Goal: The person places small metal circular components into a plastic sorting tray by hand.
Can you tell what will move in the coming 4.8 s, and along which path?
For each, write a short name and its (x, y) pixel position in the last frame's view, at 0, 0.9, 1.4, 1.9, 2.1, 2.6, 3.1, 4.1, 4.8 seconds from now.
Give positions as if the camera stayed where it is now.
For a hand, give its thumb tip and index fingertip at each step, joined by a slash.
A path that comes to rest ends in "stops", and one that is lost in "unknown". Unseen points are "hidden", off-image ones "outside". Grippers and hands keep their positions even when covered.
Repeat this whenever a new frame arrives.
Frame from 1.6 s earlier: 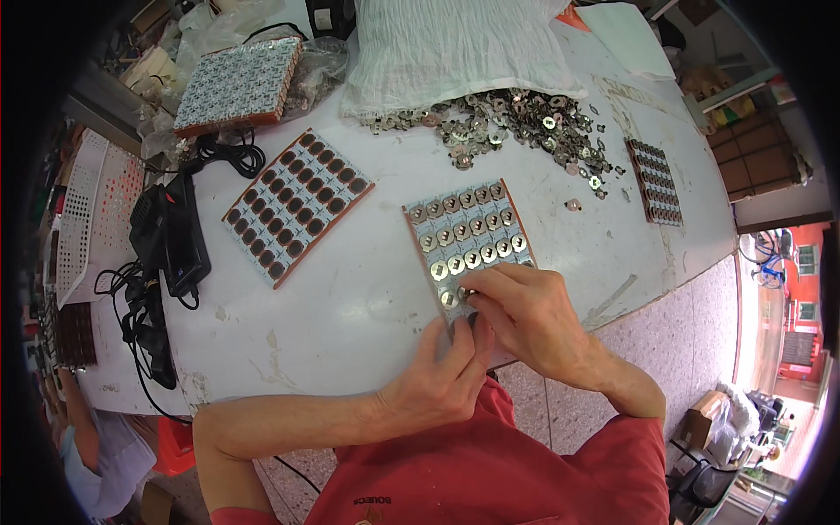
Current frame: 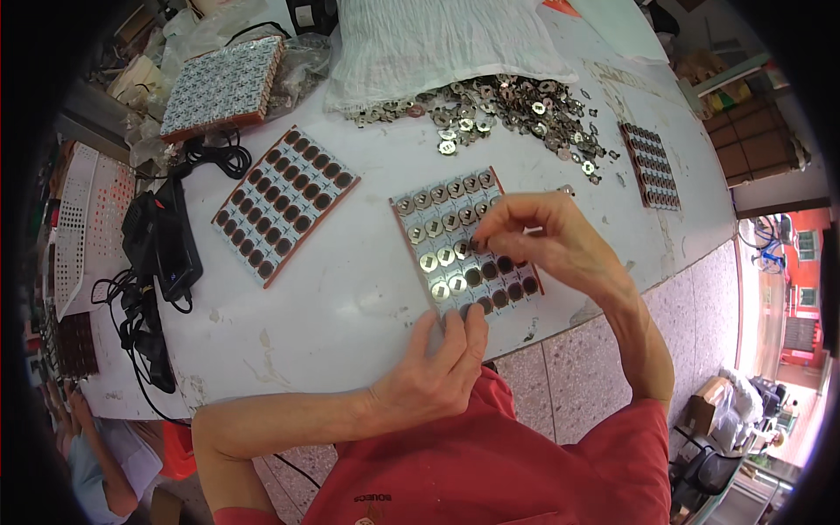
small round metal component: (475, 245) (472, 283) stops
small round metal component: hidden hidden hidden hidden hidden hidden (444, 133) (489, 199) (490, 274)
right hand: (491, 240)/(481, 239) (482, 285)/(480, 277) (480, 289)/(478, 277) (481, 288)/(482, 277) (483, 288)/(486, 278) (485, 210)/(483, 199) (452, 132)/(456, 124) (492, 198)/(487, 190) (495, 277)/(497, 265)

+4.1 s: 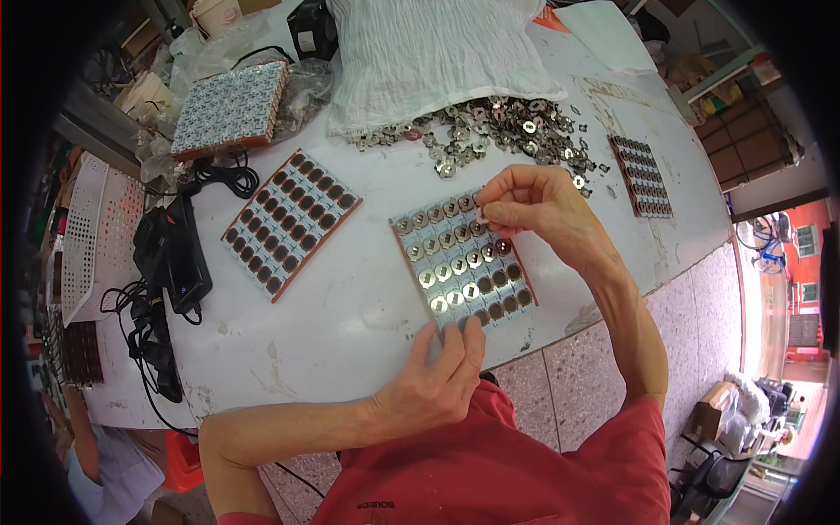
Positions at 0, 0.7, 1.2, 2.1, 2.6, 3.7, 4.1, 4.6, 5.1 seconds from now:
small round metal component: (482, 214) (485, 286) stops
small round metal component: hidden hidden hidden hidden (439, 139) (499, 254) (498, 282) stops
right hand: (485, 213)/(480, 205) (490, 289)/(492, 278) (493, 291)/(491, 279) (482, 203)/(477, 189) (448, 143)/(447, 134) (506, 252)/(499, 252) (507, 282)/(499, 279) (504, 282)/(495, 272) (507, 280)/(501, 260)

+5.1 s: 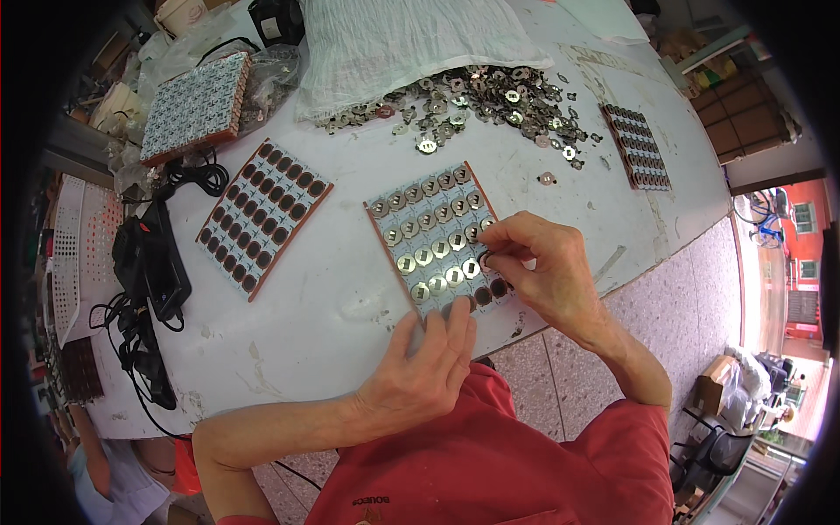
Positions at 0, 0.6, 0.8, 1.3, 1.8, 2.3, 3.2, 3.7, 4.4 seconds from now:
small round metal component: hidden hidden hidden hidden hidden (400, 128) (509, 256) stops
right hand: (496, 259)/(488, 238) (496, 268)/(491, 257) (505, 267)/(498, 245) (496, 269)/(491, 250) (431, 137)/(425, 123) (415, 126)/(422, 131) (515, 251)/(508, 241) (511, 257)/(506, 245) (511, 258)/(509, 252)

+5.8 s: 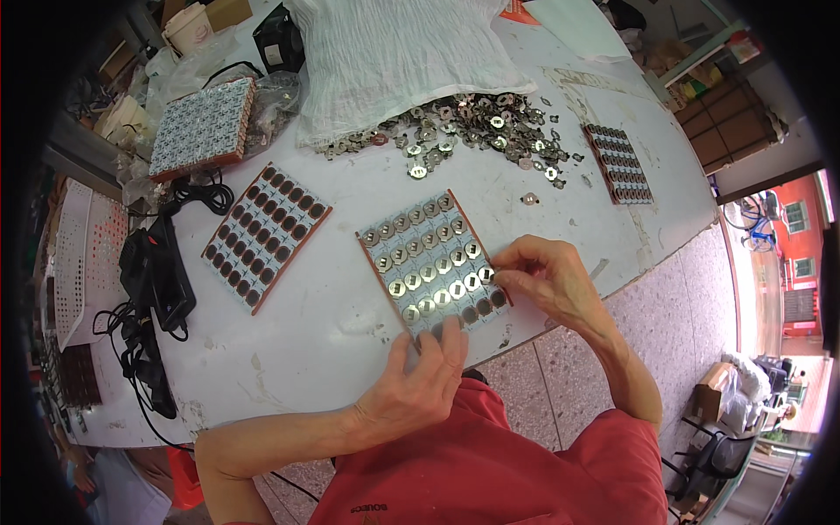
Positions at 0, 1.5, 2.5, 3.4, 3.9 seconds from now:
small round metal component: hidden (410, 151) (444, 250) (429, 324) (439, 315)
left hand: (444, 368)/(449, 336) (450, 378)/(447, 328) (403, 313)/(399, 270) (422, 313)/(415, 315) (404, 324)/(400, 308)
right hand: (496, 281)/(496, 272) (420, 157)/(416, 146) (454, 232)/(448, 240) (437, 335)/(431, 313) (448, 320)/(437, 305)

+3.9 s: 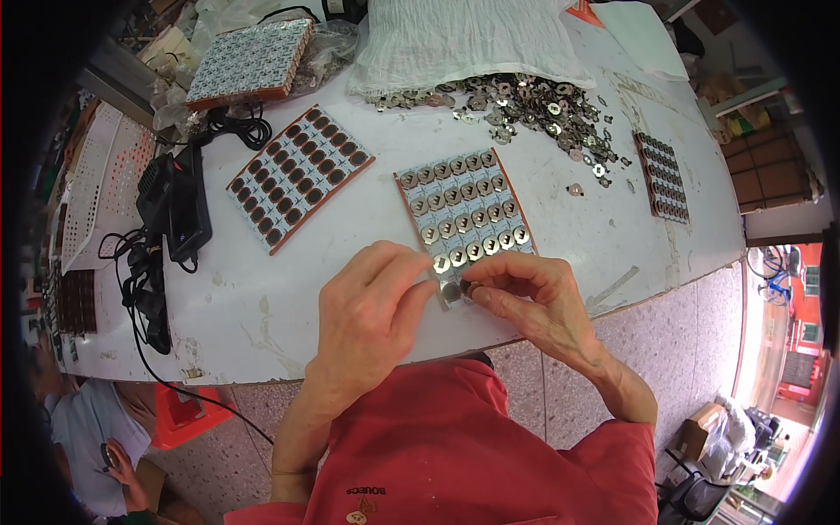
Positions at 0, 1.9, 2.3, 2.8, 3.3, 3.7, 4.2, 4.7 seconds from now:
small round metal component: (467, 287) (448, 291) stops
left hand: (431, 290)/(430, 271) (439, 359)/(441, 312) (441, 356)/(440, 310) stops
right hand: (476, 294)/(467, 277) (459, 294)/(458, 280) (459, 296)/(457, 285) (458, 290)/(453, 282) (457, 293)/(453, 283) (454, 290)/(450, 280) (461, 291)/(458, 283) (463, 292)/(460, 284)

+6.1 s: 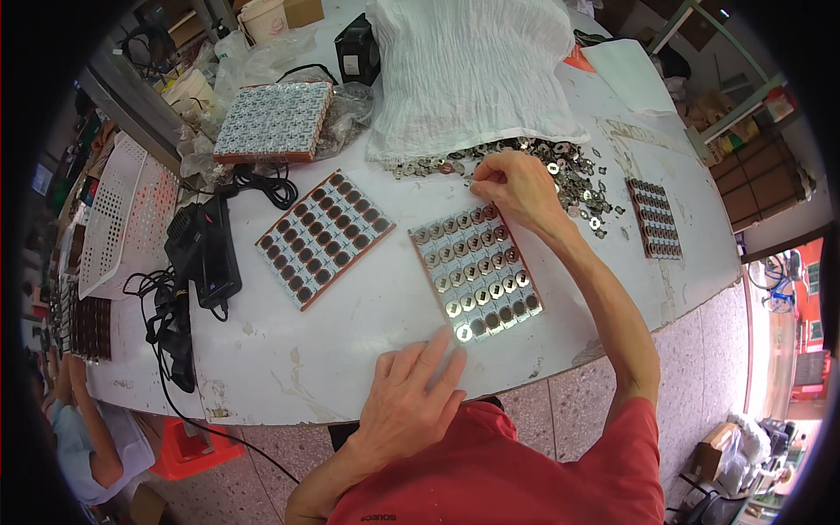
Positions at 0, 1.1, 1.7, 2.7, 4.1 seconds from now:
small round metal component: (471, 185) (477, 323) stops
right hand: (478, 191)/(483, 183) (483, 323)/(480, 315) (483, 328)/(486, 319) stops

